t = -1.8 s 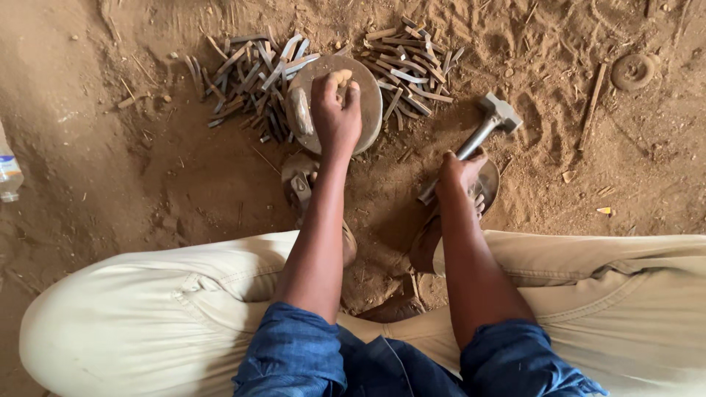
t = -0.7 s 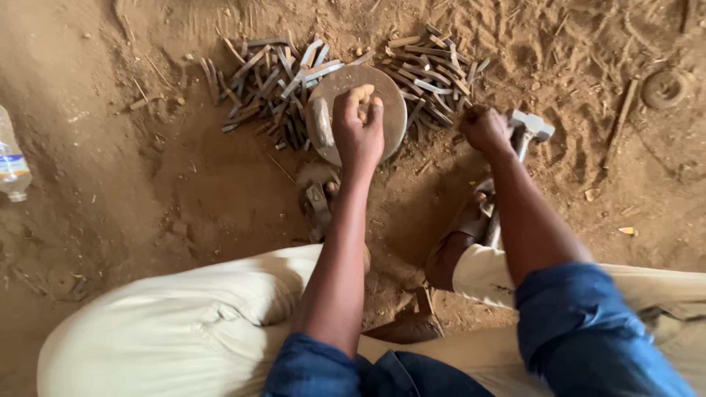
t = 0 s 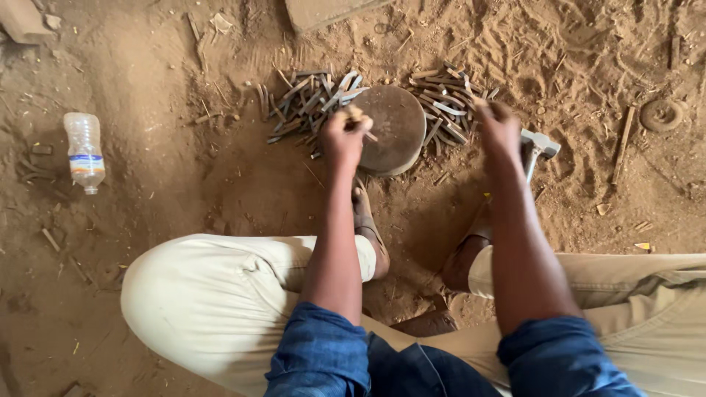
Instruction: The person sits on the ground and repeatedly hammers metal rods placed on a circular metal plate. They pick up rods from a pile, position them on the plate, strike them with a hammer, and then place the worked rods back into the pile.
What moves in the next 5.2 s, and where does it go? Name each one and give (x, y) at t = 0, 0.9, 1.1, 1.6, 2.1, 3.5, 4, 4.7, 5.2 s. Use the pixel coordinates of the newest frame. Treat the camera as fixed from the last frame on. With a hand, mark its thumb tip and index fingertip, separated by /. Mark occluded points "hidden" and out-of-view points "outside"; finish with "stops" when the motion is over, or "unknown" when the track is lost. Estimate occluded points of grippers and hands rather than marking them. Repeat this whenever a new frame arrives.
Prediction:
steel hammer: (531, 163) (507, 141) (460, 122) (382, 150) (451, 132) (405, 144) (380, 146) (378, 142) (376, 136)
short rusty metal rod: (365, 132) (354, 131) (352, 130) (345, 131) (356, 125) (353, 126) stops
left hand: (367, 120)/(361, 116) (342, 127)/(335, 127) (341, 124)/(331, 126) stops
right hand: (477, 113)/(477, 115) (483, 153)/(481, 163) (439, 142)/(447, 138) (381, 163)/(390, 148) (416, 159)/(426, 137) (398, 159)/(407, 155) (381, 158)/(388, 147) (376, 158)/(390, 138) (379, 150)/(385, 142)

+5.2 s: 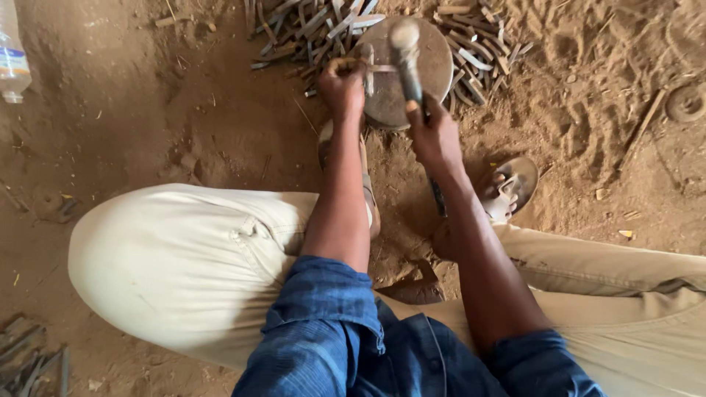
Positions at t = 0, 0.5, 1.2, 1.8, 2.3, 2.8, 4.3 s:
steel hammer: (410, 83) (421, 85) (428, 100) (429, 99) (423, 106) (417, 114) (432, 101)
short rusty metal rod: (375, 68) (377, 67) (360, 58) hidden hidden hidden hidden
left hand: (362, 58)/(358, 60) (367, 49)/(360, 49) (354, 40)/(347, 55) (315, 40)/(298, 42) (492, 25)/(492, 35) (445, 36)/(447, 50) (374, 53)/(366, 59)
right hand: (414, 100)/(418, 91) (415, 102)/(430, 93) (422, 113)/(432, 108) (426, 113)/(437, 104) (413, 124)/(430, 109) (411, 125)/(423, 117) (427, 115)/(425, 119)

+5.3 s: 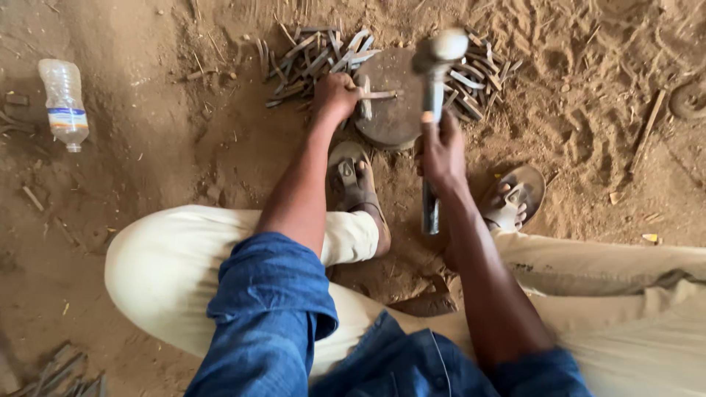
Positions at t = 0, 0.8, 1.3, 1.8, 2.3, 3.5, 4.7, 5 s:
steel hammer: (434, 101) (511, 75) (435, 125) (433, 111) (441, 102) (408, 110) (435, 94) (416, 122)
curved rusty metal rod: (375, 96) (380, 95) (370, 102) (372, 90) (375, 89) (391, 123) (388, 124) (385, 126)
left hand: (360, 83)/(353, 85) (365, 88)/(358, 89) (357, 87)/(347, 93) (360, 84)/(355, 96) (360, 90)/(354, 102) (388, 138)/(393, 153) (386, 132)/(389, 147) (384, 133)/(387, 146)
right hand: (432, 109)/(435, 100) (485, 93)/(473, 85) (429, 128)/(435, 134) (427, 124)/(432, 134) (434, 119)/(429, 127) (404, 126)/(409, 132) (423, 117)/(422, 121) (415, 137)/(418, 149)

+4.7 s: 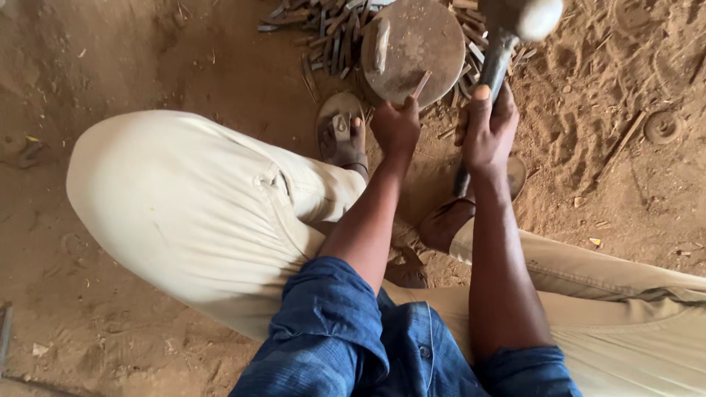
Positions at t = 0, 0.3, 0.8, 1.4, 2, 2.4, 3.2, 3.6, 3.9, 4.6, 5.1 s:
steel hammer: (494, 68) (451, 93) (462, 102) (449, 111) (438, 82) (429, 60) (429, 59) (434, 93) (438, 101) (455, 98) (460, 92)
curved rusty metal rod: (420, 87) (416, 89) (374, 9) (424, 7) (461, 6) (461, 6) (461, 6) hidden hidden hidden hidden
bunch of long grey metal strips: hidden hidden hidden hidden hidden hidden hidden (482, 51) (440, 12) outside (301, 28)
left hand: (410, 96)/(407, 112) (407, 96)/(405, 111) (368, 25)/(366, 50) (511, 28)/(513, 12) (487, 46)/(485, 55) (461, 60)/(457, 60) (454, 68)/(450, 70) (506, 27)/(498, 25) (449, 21)/(446, 24) (320, 12)/(318, 11) (323, 10)/outside
right hand: (476, 89)/(467, 94) (448, 109)/(442, 122) (454, 114)/(447, 132) (440, 110)/(433, 116) (412, 114)/(402, 126) (421, 113)/(406, 128) (417, 109)/(418, 115) (426, 106)/(427, 117) (429, 109)/(422, 118) (442, 107)/(437, 119) (447, 101)/(443, 113)

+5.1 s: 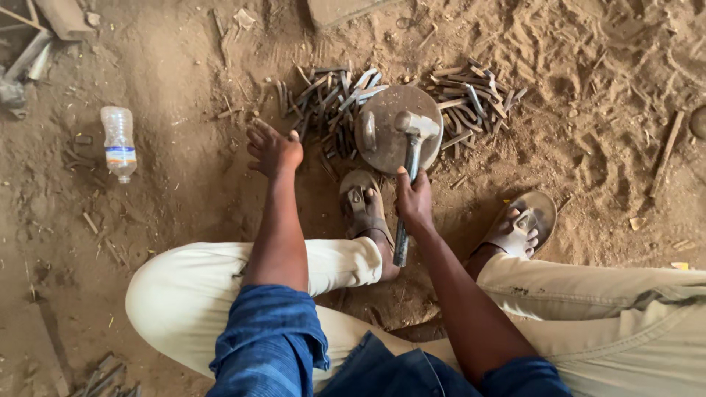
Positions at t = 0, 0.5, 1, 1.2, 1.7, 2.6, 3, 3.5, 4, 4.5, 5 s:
steel hammer: (413, 158) (422, 148) (523, 172) (520, 177) (518, 163) (456, 125) (424, 156) (402, 150) (428, 126) (411, 156) (421, 128)
left hand: (292, 132)/(253, 120) (258, 82)/(252, 81) (442, 102)/(446, 94) (462, 98)/(469, 91) (471, 101)/(469, 99) (357, 141)/(360, 136) (360, 132)/(355, 132) (359, 128)/(356, 137) (361, 125)/(357, 132) (362, 132)/(357, 139) (360, 128)/(354, 137)
right hand: (401, 169)/(405, 178) (411, 159)/(408, 171) (511, 163)/(503, 172) (505, 167)/(498, 177) (502, 157)/(501, 165) (441, 144)/(438, 148) (413, 172)/(417, 178) (397, 164)/(402, 171) (409, 150)/(409, 141) (405, 161)/(409, 169) (406, 148)/(405, 145)

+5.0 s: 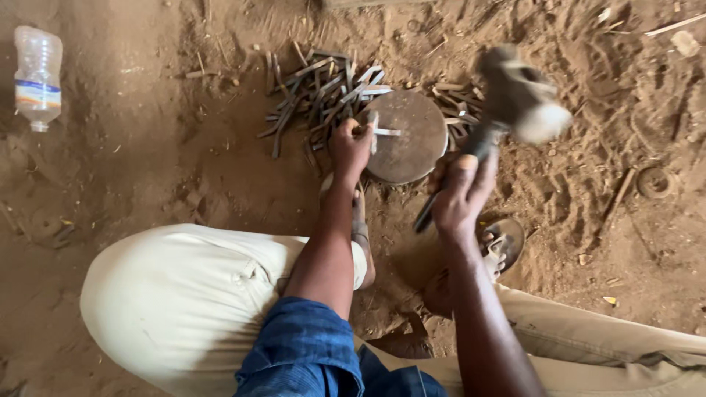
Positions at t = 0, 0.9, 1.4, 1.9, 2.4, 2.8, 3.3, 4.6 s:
steel hammer: (481, 141) (426, 160) (433, 153) (433, 156) (431, 154) (431, 154) (431, 154) hidden
left hand: (371, 124)/(361, 132) (366, 122)/(359, 132) (362, 125)/(358, 150) (363, 123)/(360, 138) (364, 124)/(357, 130) (356, 115)/(352, 137) (360, 116)/(354, 139) (483, 98)/(483, 100)
right hand: (463, 160)/(455, 156) (422, 173)/(424, 178) (426, 169)/(429, 174) (427, 170)/(425, 179) (425, 170)/(425, 177) (425, 170)/(424, 174) (426, 169)/(423, 178) (411, 176)/(406, 178)

